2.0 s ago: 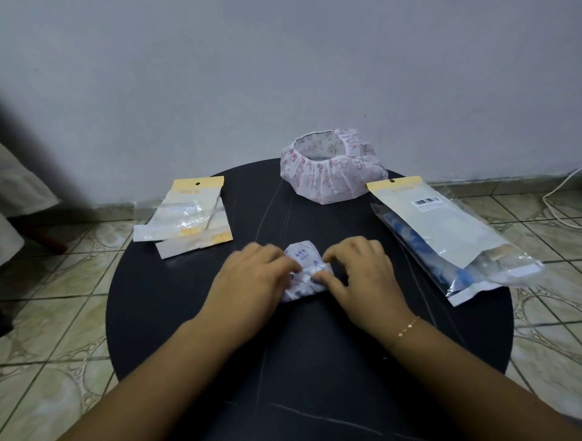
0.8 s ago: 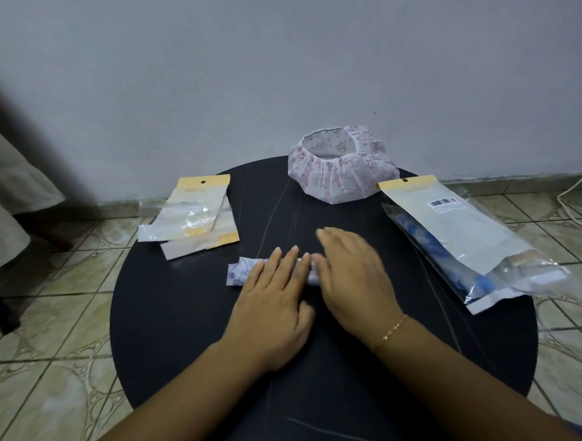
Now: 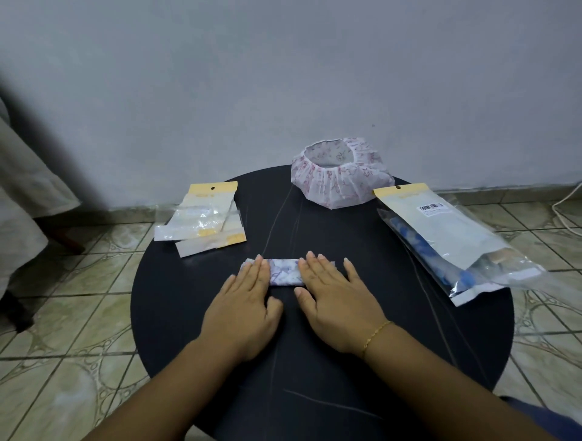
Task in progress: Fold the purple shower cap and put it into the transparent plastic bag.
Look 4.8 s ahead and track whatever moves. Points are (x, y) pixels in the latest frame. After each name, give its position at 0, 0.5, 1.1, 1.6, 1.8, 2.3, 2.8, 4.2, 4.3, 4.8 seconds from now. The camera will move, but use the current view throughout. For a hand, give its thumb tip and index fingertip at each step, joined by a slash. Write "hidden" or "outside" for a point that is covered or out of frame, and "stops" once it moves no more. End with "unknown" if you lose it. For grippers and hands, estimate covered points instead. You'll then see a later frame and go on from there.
purple floral shower cap: (286, 272) (304, 275) (296, 267) (275, 269) (249, 255) (244, 202) (237, 200) (378, 283) (381, 284) (392, 324)
clear plastic bag with yellow header: (200, 212) (200, 212) (200, 212) (200, 212) (200, 212) (200, 212) (197, 211) (301, 248) stops
left hand: (272, 293)/(266, 248) (277, 286)/(252, 274) (313, 280)/(303, 266) (282, 273)/(282, 264) (225, 244)/(228, 241) (152, 225)/(133, 219) (164, 215)/(164, 214) (305, 319)/(307, 317) (312, 306)/(309, 312) (317, 315)/(316, 289)
right hand: (296, 285)/(300, 252) (324, 289)/(322, 271) (312, 293)/(311, 267) (285, 289)/(287, 267) (253, 273)/(258, 253) (246, 222)/(252, 206) (241, 216)/(249, 196) (391, 287)/(383, 276) (398, 286)/(386, 276) (416, 303)/(396, 309)

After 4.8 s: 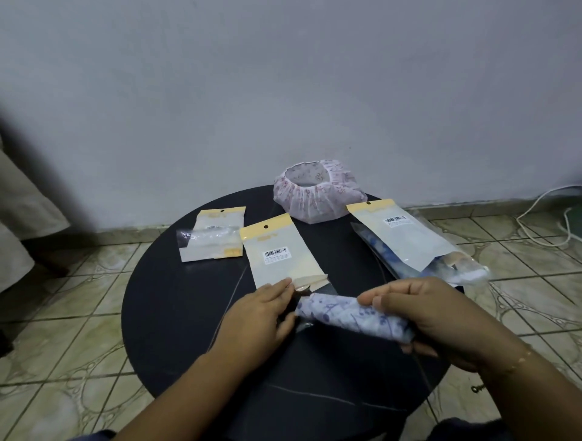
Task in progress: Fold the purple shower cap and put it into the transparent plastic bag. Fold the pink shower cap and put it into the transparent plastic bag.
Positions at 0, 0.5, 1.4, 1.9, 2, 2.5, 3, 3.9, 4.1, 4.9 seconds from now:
purple floral shower cap: (355, 317) (324, 309) hidden hidden hidden hidden hidden hidden hidden hidden
pink floral shower cap: (317, 191) (317, 191) (317, 191) (317, 191) (317, 191) (317, 191) (317, 191) (315, 190) (315, 187) (299, 232)
clear plastic bag with yellow header: (281, 260) (287, 260) (295, 262) (294, 262) (298, 262) (335, 264) (347, 256) (360, 279) stops
plastic bag with blue contents: (411, 241) (411, 241) (411, 241) (411, 241) (411, 241) (411, 241) (411, 241) (411, 241) (411, 241) (395, 244)
left hand: (295, 317)/(295, 295) (304, 324)/(306, 292) (307, 329)/(313, 303) (292, 300)/(300, 292) (291, 297)/(301, 294) (331, 295)/(340, 285) (358, 289)/(360, 281) (292, 196)/(283, 206) (296, 192)/(297, 191) (257, 247)/(246, 227)
right hand: (374, 298)/(357, 304) (327, 305)/(311, 303) (320, 313)/(324, 268) (318, 287)/(317, 264) (326, 289)/(322, 273) (379, 291)/(367, 277) (391, 276)/(383, 262) (342, 177)/(363, 183) (325, 174)/(344, 189) (391, 210)/(391, 192)

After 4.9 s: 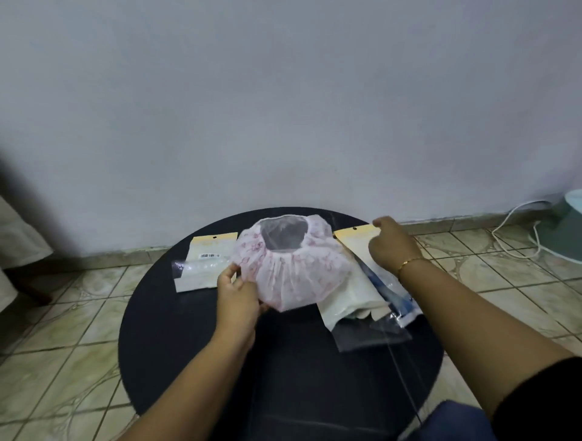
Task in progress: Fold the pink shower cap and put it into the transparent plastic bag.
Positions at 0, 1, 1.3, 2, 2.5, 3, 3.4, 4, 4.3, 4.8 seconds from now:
pink floral shower cap: (291, 262) (289, 282) (282, 297) (278, 338) (279, 345) (268, 343) (268, 350) (277, 363) (276, 363) (275, 343)
clear plastic bag with yellow header: (355, 300) (339, 254) (317, 241) (320, 256) stops
plastic bag with blue contents: (380, 268) (352, 227) (349, 223) (351, 237) stops
left hand: (252, 279)/(241, 260) (243, 314)/(250, 293) (228, 323)/(239, 305) (201, 295)/(212, 322) (211, 318)/(218, 329) (182, 330)/(184, 338) (189, 333)/(175, 314) (188, 315)/(190, 364) (224, 314)/(212, 354) (193, 334)/(177, 360)
right hand: (375, 238)/(374, 220) (330, 258)/(347, 222) (334, 243)/(340, 216) (339, 292)/(350, 336) (324, 326)/(328, 326) (359, 325)/(359, 331) (355, 310)/(370, 340) (330, 327)/(343, 315) (335, 332)/(344, 342) (362, 310)/(370, 332)

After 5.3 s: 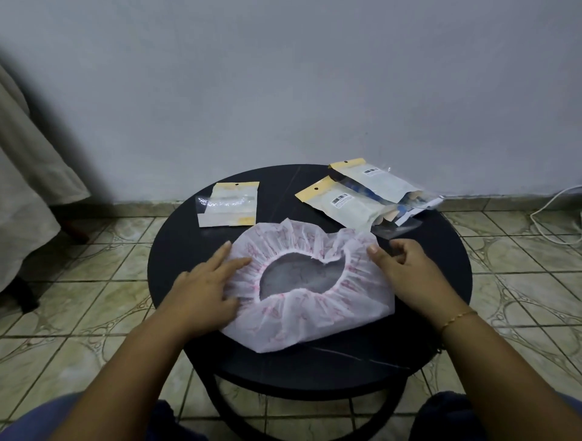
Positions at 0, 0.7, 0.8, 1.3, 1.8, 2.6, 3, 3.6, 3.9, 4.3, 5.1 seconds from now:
pink floral shower cap: (305, 284) (307, 313) (299, 310) (306, 300) (302, 315) (294, 309) (307, 289) (309, 311) (303, 323) (301, 325) (307, 317)
left hand: (240, 294)/(252, 250) (258, 238)/(229, 245) (266, 245)/(236, 253) (230, 251)/(233, 266) (254, 257)/(232, 273) (227, 244)/(223, 270) (224, 252)/(214, 275) (240, 249)/(225, 266) (261, 227)/(265, 216) (283, 232)/(273, 251) (266, 230)/(260, 246)
right hand: (368, 241)/(385, 241) (373, 253)/(392, 296) (372, 258)/(379, 287) (383, 262)/(393, 257) (382, 276)/(396, 262) (375, 262)/(391, 303) (389, 273)/(390, 284) (369, 265)/(373, 253) (357, 263)/(359, 243) (350, 249)/(355, 258) (368, 253)/(368, 263)

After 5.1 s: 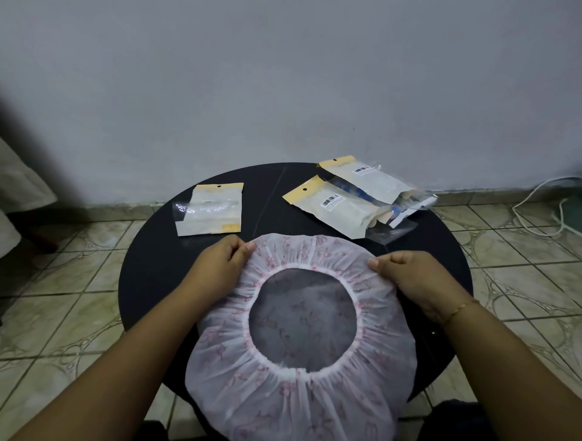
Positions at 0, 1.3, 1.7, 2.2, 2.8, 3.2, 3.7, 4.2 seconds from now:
pink floral shower cap: (301, 335) (318, 357) (309, 364) (297, 340) (302, 325) (299, 327) (297, 316) (302, 326)
left hand: (252, 239)/(246, 257) (265, 249)/(259, 267) (268, 233)/(271, 256) (248, 240)/(256, 251) (229, 254)/(231, 243) (250, 313)/(250, 278) (251, 345)/(243, 284) (279, 353)/(274, 267)
right hand: (365, 261)/(365, 271) (355, 274)/(359, 258) (342, 276)/(349, 262) (360, 252)/(364, 266) (372, 285)/(378, 270) (359, 309)/(363, 276) (382, 289)/(382, 275) (347, 319)/(367, 266)

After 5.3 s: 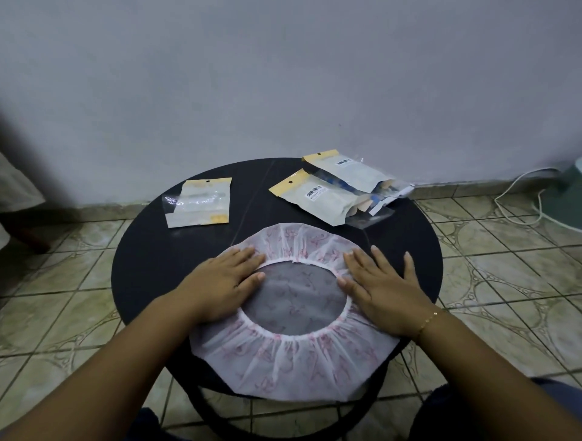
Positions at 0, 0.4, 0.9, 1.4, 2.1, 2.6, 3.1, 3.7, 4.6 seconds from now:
pink floral shower cap: (295, 308) (294, 329) (294, 318) (294, 324) (291, 320) (288, 310) (286, 265) (287, 267) (292, 261)
left hand: (267, 272)/(266, 250) (270, 260)/(269, 254) (270, 269)/(270, 242) (345, 310)/(347, 270) (236, 277)/(252, 280) (185, 367)/(216, 309) (198, 279)/(210, 285) (213, 266)/(213, 273) (283, 279)/(289, 240)
right hand: (342, 273)/(343, 246) (346, 252)/(338, 240) (353, 256)/(352, 237) (353, 246)/(341, 244) (377, 276)/(355, 270) (397, 361)/(354, 306) (365, 279)/(361, 284) (361, 258)/(364, 267) (303, 252)/(298, 227)

